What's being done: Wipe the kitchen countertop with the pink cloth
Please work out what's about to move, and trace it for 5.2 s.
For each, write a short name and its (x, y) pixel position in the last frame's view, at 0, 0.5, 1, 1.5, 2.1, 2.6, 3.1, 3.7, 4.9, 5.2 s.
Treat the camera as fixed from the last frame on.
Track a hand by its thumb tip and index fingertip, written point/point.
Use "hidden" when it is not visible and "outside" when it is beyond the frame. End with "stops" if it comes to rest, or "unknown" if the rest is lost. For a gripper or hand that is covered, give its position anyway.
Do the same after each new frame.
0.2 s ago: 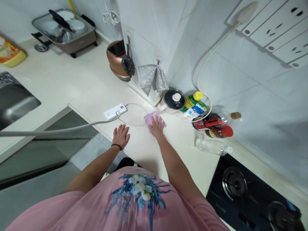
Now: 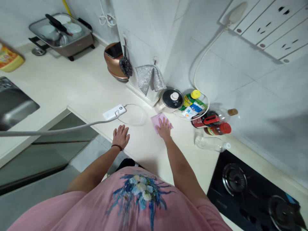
pink cloth: (161, 123) (185, 149) (174, 165) (157, 145) (152, 122) (150, 116) (148, 135) (181, 170) (176, 176) (183, 180)
right hand: (157, 126)/(160, 119) (180, 150)/(186, 145) (169, 165)/(174, 158) (153, 150)/(155, 142) (149, 126)/(150, 119) (146, 120)/(148, 113) (145, 140)/(147, 132) (178, 165)/(184, 162) (171, 174)/(177, 168) (179, 174)/(186, 172)

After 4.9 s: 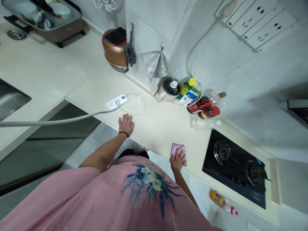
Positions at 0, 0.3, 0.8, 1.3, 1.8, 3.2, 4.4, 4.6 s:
pink cloth: (179, 154) (185, 156) (162, 143) (167, 132) (162, 119) (177, 146) (184, 118) (179, 125)
right hand: (174, 154)/(178, 149) (180, 153)/(185, 151) (156, 148)/(159, 140) (161, 136)/(164, 129) (157, 122)/(160, 116) (171, 147)/(175, 142) (178, 118)/(181, 114) (173, 126)/(176, 121)

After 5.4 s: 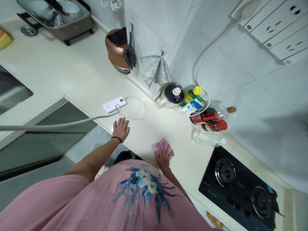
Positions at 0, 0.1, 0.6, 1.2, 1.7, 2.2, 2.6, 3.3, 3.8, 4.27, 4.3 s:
pink cloth: (163, 148) (164, 144) (174, 122) (165, 125) (149, 148) (160, 122) (163, 112) (139, 136) (155, 154) (166, 162) (166, 161)
right hand: (156, 153)/(159, 145) (158, 149)/(160, 141) (168, 123)/(171, 117) (159, 127)/(162, 120) (142, 154)/(143, 145) (154, 125)/(156, 118) (156, 114)/(159, 108) (130, 144)/(131, 134) (147, 158)/(150, 149) (158, 164)/(163, 156) (159, 163)/(164, 156)

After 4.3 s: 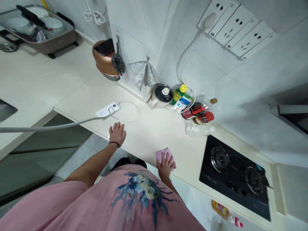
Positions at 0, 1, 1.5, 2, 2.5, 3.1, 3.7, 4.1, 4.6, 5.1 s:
pink cloth: (166, 158) (177, 128) (174, 139) (184, 163) (148, 146) (168, 157) (188, 157) (199, 148) (187, 137) (191, 134)
right hand: (159, 161)/(162, 154) (170, 129)/(174, 124) (169, 140)/(173, 134) (178, 160)/(184, 156) (141, 151)/(144, 142) (161, 160)/(165, 153) (184, 153)/(188, 151) (196, 142)/(199, 142) (183, 136)/(185, 133) (186, 130)/(188, 127)

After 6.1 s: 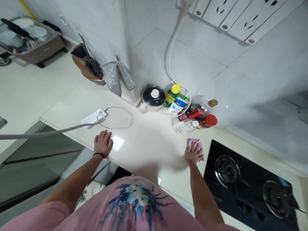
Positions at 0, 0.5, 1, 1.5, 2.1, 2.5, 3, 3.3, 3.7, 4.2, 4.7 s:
pink cloth: (195, 149) (204, 139) (201, 156) (195, 182) (181, 189) (170, 185) (179, 171) (186, 161) (190, 143) (192, 136) (199, 157)
right hand: (189, 146)/(194, 142) (198, 138)/(203, 135) (194, 153)/(201, 150) (189, 175)/(196, 173) (176, 181)/(184, 178) (164, 178)/(171, 173) (172, 165)/(179, 161) (180, 155)/(185, 152) (183, 140)/(188, 136) (184, 134)/(186, 133) (192, 151)/(197, 147)

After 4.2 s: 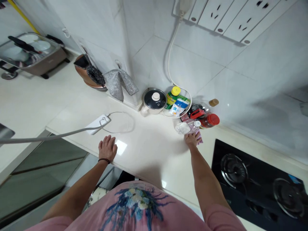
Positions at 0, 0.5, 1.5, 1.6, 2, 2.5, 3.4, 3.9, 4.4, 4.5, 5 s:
pink cloth: (196, 136) (204, 157) (174, 171) (179, 176) (202, 191) (198, 175) (175, 169) (164, 166) stops
clear plastic bottle with white cap: (188, 127) (188, 127) (188, 127) (188, 127) (188, 127) (188, 127) (188, 127) (188, 127) (189, 127) (188, 127) (182, 139)
right hand: (188, 135)/(189, 133) (196, 152)/(201, 148) (167, 171)/(171, 162) (171, 174)/(176, 167) (193, 184)/(200, 180) (192, 167)/(198, 165) (168, 167)/(172, 159) unknown

